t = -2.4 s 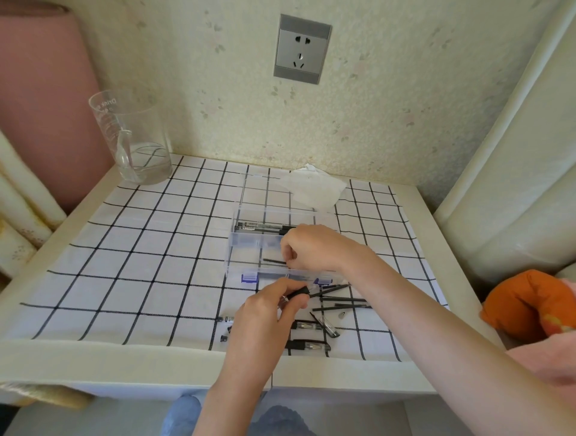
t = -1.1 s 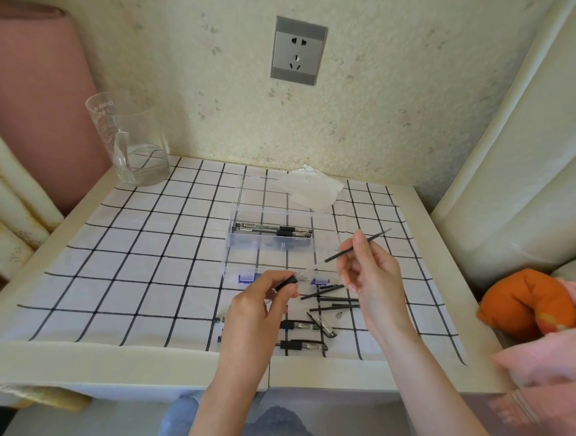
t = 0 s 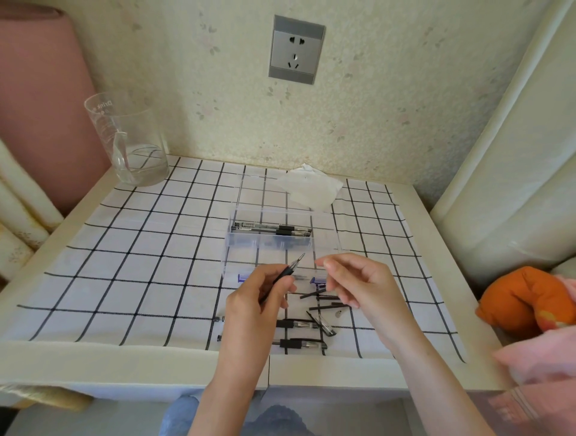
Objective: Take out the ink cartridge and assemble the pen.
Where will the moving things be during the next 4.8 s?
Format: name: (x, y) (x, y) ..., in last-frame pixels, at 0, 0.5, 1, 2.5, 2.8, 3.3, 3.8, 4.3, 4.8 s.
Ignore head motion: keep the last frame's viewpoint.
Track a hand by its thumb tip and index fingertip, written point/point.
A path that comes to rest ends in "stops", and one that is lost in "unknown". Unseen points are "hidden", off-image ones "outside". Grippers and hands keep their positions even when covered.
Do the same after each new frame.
clear gel pen with black grip: (280, 277) (281, 281) (284, 283) (286, 289) stops
small silver pen tip cone: (338, 313) (338, 313) (334, 313) (306, 277) (308, 275) (306, 278) (305, 275) (305, 271) (304, 266)
left hand: (290, 278)/(295, 273) (292, 281)/(297, 275) (296, 283)/(301, 279) (304, 290)/(309, 279) stops
right hand: (326, 260)/(315, 262) (339, 313)/(338, 306) (330, 317)/(328, 315) (306, 272)/(306, 277) (311, 266)/(304, 263) (305, 274)/(305, 277) (306, 273)/(297, 268) (303, 274)/(295, 270) (308, 267)/(301, 270)

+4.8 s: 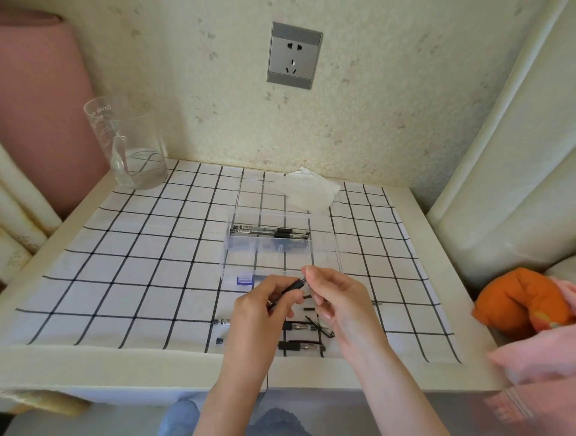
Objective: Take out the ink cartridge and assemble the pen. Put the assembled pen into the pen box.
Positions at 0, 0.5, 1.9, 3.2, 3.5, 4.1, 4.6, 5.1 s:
clear gel pen with black grip: (286, 291) (282, 283) (290, 290) (269, 232) stops
clear gel pen with black grip: (286, 325) (286, 325) (286, 325) (278, 325) (278, 319) (278, 303) (279, 306) (273, 293)
clear pen cap with black clip: (320, 327) (319, 327) (310, 278) hidden hidden hidden hidden hidden
clear pen cap with black clip: (304, 325) (304, 325) (304, 325) (304, 326) (301, 320) (305, 287) (306, 290) (314, 311)
left hand: (301, 292)/(307, 284) (294, 283)/(298, 277) (295, 293)/(306, 286) (299, 324)/(303, 310) (294, 319)/(296, 308) (297, 294)/(305, 285) (307, 299)/(309, 283) (289, 288)/(289, 281)
right hand: (306, 269)/(299, 273) (321, 325)/(323, 321) (315, 269)/(307, 271) (314, 223)/(304, 215) (320, 250)/(309, 246) (301, 291)/(296, 285) (309, 288)/(302, 288) (312, 315)/(309, 309)

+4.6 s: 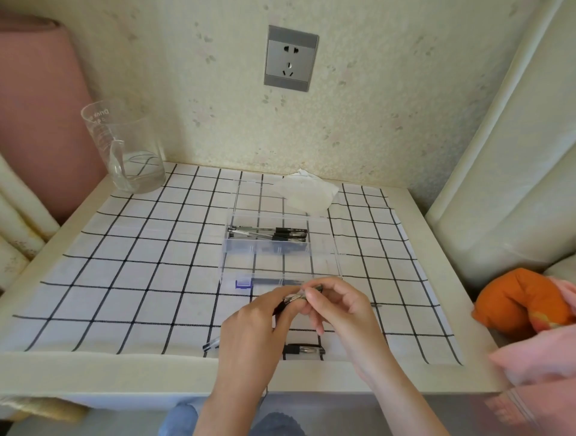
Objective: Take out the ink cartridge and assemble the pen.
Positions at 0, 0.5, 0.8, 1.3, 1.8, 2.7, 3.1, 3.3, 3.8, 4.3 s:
clear gel pen with black grip: (278, 309) (272, 297) (273, 298) (281, 305) stops
clear pen cap with black clip: (304, 293) (313, 314) (308, 331) (307, 322) stops
small silver pen tip cone: hidden (292, 280) (296, 285) (300, 288) (304, 292) (306, 292) (304, 293) (306, 293) (306, 293) (336, 280)
left hand: (306, 302)/(307, 286) (288, 291)/(288, 283) (292, 294)/(292, 288) (305, 305)/(303, 296) (304, 302)/(308, 295) (307, 303)/(307, 294) (306, 303)/(305, 294) (307, 304)/(306, 295) (305, 302)/(302, 292) (303, 301)/(301, 293)
right hand: (307, 291)/(301, 291) (312, 318)/(308, 312) (308, 327)/(307, 323) (304, 293)/(300, 294) (305, 292)/(297, 291) (308, 290)/(299, 286) (306, 293)/(298, 290) (304, 293)/(300, 288) (307, 291)/(298, 283) (330, 287)/(324, 279)

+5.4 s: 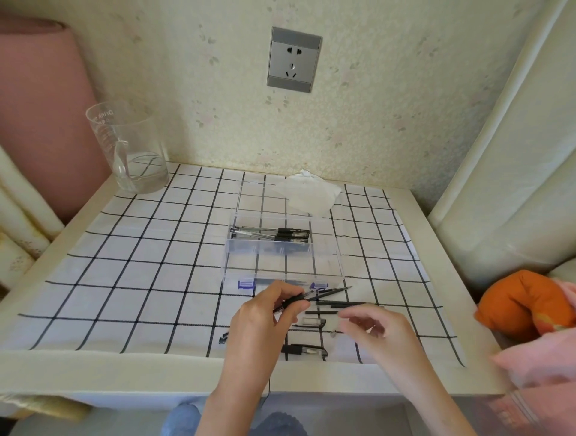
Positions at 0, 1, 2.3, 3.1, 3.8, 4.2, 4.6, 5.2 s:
clear gel pen with black grip: (285, 304) (266, 293) (280, 302) (280, 301) (277, 296) (276, 297) (275, 293) (278, 292)
thin black ink cartridge: (310, 294) (330, 294) (334, 312) stops
thin black ink cartridge: hidden hidden hidden (293, 247) (344, 256) (339, 261) (290, 280) (296, 276)
left hand: (307, 304)/(305, 293) (279, 287)/(281, 287) (300, 298)/(300, 294) (300, 297)/(299, 297) (293, 293)/(293, 290) (295, 293)/(294, 291) (292, 291)/(294, 285) (290, 290)/(295, 286)
right hand: (339, 326)/(336, 317) (357, 287)/(354, 291) (280, 271)/(279, 273) (298, 250)/(278, 254) (363, 239)/(346, 252) (351, 243)/(337, 258) (294, 284)/(285, 278) (327, 342)/(326, 336)

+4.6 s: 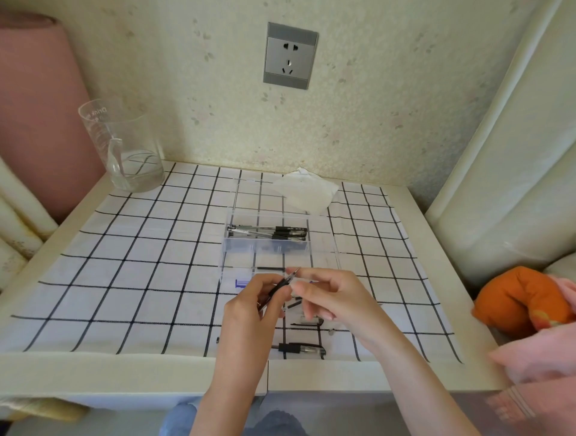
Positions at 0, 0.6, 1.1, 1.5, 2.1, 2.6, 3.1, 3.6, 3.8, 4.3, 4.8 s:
small silver pen tip cone: (331, 332) (331, 332) (310, 266) (297, 279) (299, 281) (300, 280) (300, 279) hidden hidden hidden hidden
left hand: (290, 289)/(292, 284) (288, 289)/(293, 285) (292, 290)/(296, 286) (293, 291)/(299, 284) (295, 292)/(301, 285) stops
right hand: (292, 283)/(283, 277) (325, 340)/(324, 334) (308, 268)/(305, 264) (297, 275)/(295, 274) (296, 274)/(292, 271) (296, 279)/(293, 279) (299, 279)/(292, 271) (299, 280)/(297, 281) (297, 279)/(290, 276) (299, 280)/(292, 278) (298, 274)/(295, 278)

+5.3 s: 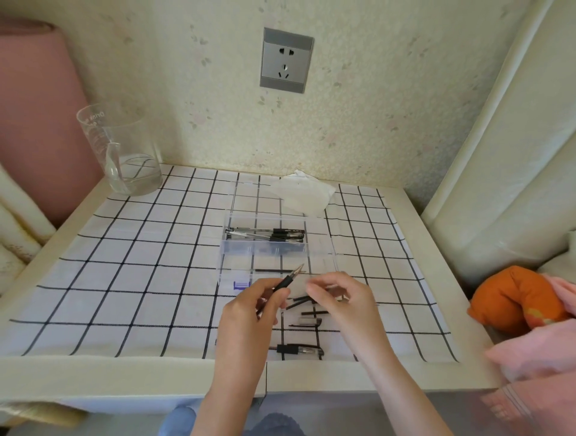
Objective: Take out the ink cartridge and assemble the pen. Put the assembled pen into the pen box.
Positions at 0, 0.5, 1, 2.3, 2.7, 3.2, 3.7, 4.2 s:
clear gel pen with black grip: (278, 288) (279, 287) (282, 289) (286, 294) (308, 247) (268, 233) stops
clear gel pen with black grip: (281, 349) (281, 349) (281, 349) (281, 349) (281, 349) (281, 349) (280, 348) (274, 313)
clear pen cap with black clip: (307, 323) (305, 312) (319, 257) (304, 280) (338, 231) hidden hidden hidden
left hand: (286, 289)/(291, 288) (289, 289)/(292, 288) (291, 292)/(294, 288) (290, 297)/(297, 297) (286, 289)/(277, 260) (297, 305)/(302, 300) (308, 351)/(307, 327) (291, 303)/(295, 301)
right hand: (306, 285)/(305, 283) (311, 320)/(312, 318) (331, 248)/(318, 249) (309, 271)/(298, 273) (350, 224)/(338, 222) (302, 223)/(298, 215) (319, 249)/(308, 244) (302, 299)/(291, 297)

